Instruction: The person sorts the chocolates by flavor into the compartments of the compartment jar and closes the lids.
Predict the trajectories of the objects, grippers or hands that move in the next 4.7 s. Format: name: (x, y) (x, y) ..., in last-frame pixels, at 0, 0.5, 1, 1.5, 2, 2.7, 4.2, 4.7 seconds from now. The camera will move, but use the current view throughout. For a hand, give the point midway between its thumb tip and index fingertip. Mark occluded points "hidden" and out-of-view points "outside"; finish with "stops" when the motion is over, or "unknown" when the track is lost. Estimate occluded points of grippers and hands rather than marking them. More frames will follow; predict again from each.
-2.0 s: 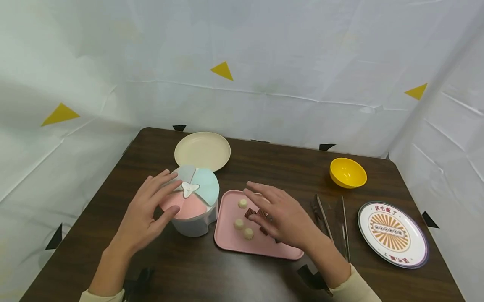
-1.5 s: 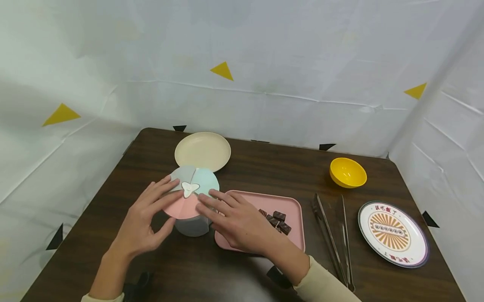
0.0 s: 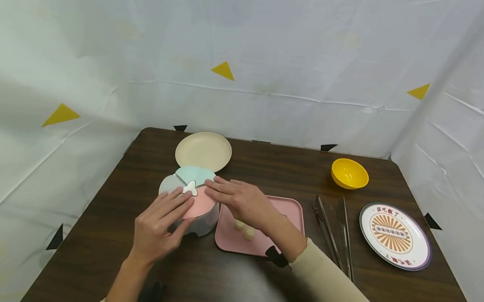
metal tongs: (338, 240) (338, 240) (338, 240) (338, 240) (338, 240) (338, 240) (318, 220) (306, 218)
left hand: (197, 207) (195, 200) (190, 192) (192, 189) stops
right hand: (219, 192) (215, 188) (217, 187) (219, 182) (226, 188) (326, 214) (318, 223) (307, 221)

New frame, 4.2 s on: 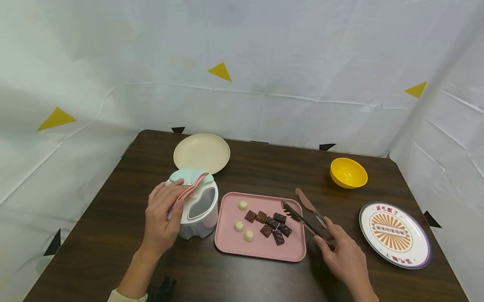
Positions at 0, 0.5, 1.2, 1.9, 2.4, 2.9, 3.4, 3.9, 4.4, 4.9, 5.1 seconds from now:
metal tongs: (315, 222) (302, 220) (302, 223) (301, 224) (292, 216) (241, 207) (230, 212) stops
dark chocolate square: (280, 218) (280, 218) (280, 218) (278, 212) (266, 200) (215, 195) (205, 200) (205, 203) (203, 200) (201, 204) (202, 204)
right hand: (317, 223) (306, 222) (305, 223) (305, 225) (297, 218) (257, 213) (241, 213) stops

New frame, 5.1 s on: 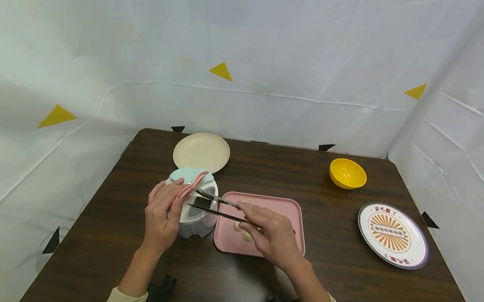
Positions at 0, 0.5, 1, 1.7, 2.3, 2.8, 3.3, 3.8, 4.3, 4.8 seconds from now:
metal tongs: (232, 211) (235, 209) (237, 204) (288, 212) (323, 234) (317, 239) (316, 240) (317, 238) (315, 226) (288, 217)
dark chocolate square: (284, 229) (284, 229) (284, 229) (284, 229) (284, 229) (284, 229) (285, 228) (285, 227) (282, 211) (248, 201)
right hand: (241, 212) (245, 211) (247, 205) (293, 213) (325, 236) (321, 239) (318, 240) (319, 239) (319, 229) (294, 218)

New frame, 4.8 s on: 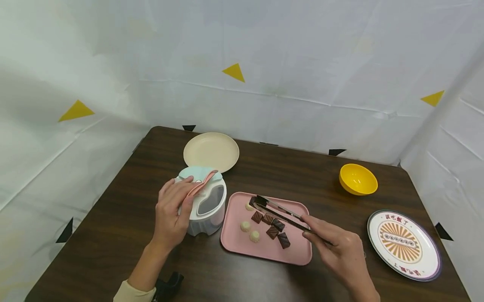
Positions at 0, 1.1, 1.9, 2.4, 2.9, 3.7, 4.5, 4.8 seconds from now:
metal tongs: (296, 220) (250, 210) (264, 213) (307, 231) (315, 248) (315, 249) (306, 230) (281, 221)
dark chocolate square: (256, 202) (214, 200) hidden hidden hidden hidden hidden hidden
dark chocolate square: (284, 241) (284, 241) (284, 241) (284, 241) (284, 241) (285, 235) (268, 211) (241, 202)
right hand: (302, 221) (261, 214) (272, 216) (313, 233) (320, 250) (321, 248) (312, 233) (289, 225)

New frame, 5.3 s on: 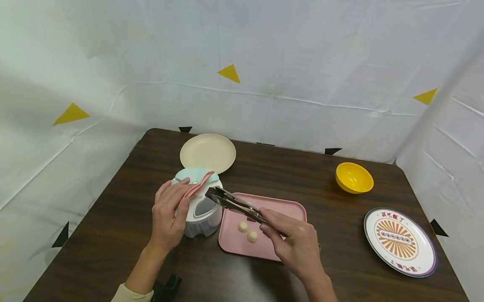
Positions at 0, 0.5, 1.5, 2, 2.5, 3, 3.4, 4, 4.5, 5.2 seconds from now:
metal tongs: (251, 211) (243, 210) (283, 211) (300, 225) (300, 228) (300, 231) (300, 231) (305, 225) (272, 218) (240, 210)
dark chocolate square: (274, 223) (274, 223) (274, 223) (274, 223) (274, 223) (274, 223) (274, 221) (276, 212) (241, 199) (209, 194)
right hand: (262, 216) (254, 214) (288, 213) (304, 225) (302, 228) (301, 231) (302, 231) (307, 226) (278, 219) (249, 213)

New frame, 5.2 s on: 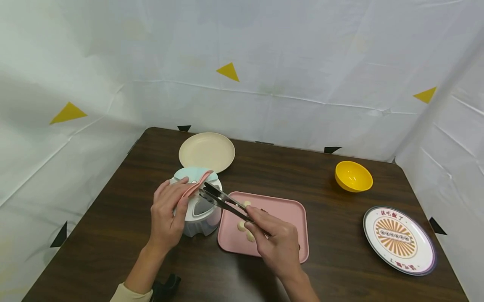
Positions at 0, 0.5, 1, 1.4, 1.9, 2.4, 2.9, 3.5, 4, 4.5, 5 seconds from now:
metal tongs: (239, 209) (237, 209) (237, 210) (255, 211) (289, 216) (320, 225) (332, 235) (336, 238) stops
right hand: (248, 213) (246, 213) (246, 213) (261, 212) (292, 216) (320, 224) (333, 230) (336, 233) (334, 233) (334, 233) (335, 218)

